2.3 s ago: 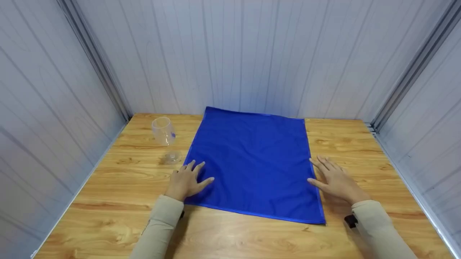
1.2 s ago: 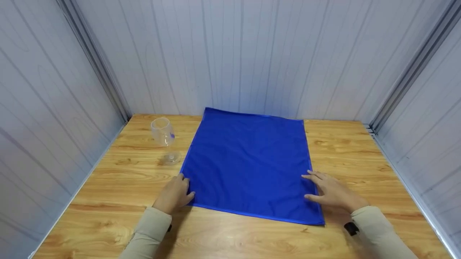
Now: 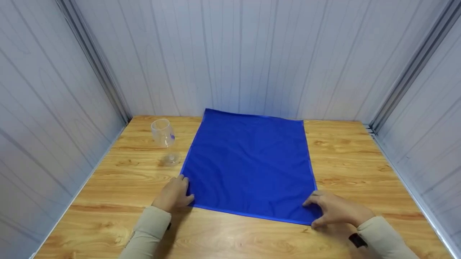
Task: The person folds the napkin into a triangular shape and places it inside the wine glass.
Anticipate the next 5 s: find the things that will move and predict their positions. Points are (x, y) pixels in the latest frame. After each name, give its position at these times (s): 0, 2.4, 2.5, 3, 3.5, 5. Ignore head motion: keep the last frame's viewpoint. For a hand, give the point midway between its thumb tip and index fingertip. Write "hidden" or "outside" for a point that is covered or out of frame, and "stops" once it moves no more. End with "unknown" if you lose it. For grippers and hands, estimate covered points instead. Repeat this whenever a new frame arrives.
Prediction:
right hand: (305, 215) (298, 186) (297, 184) (286, 174) (275, 165) unknown

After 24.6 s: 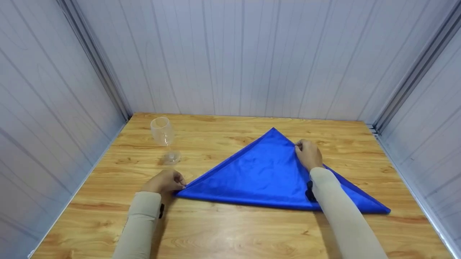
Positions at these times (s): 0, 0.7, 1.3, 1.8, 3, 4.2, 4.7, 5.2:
left hand: (181, 187) (181, 187) (179, 191) (188, 186) (197, 181) (201, 179) stops
right hand: (294, 146) (294, 152) (294, 157) (293, 156) (294, 148) (301, 155) stops

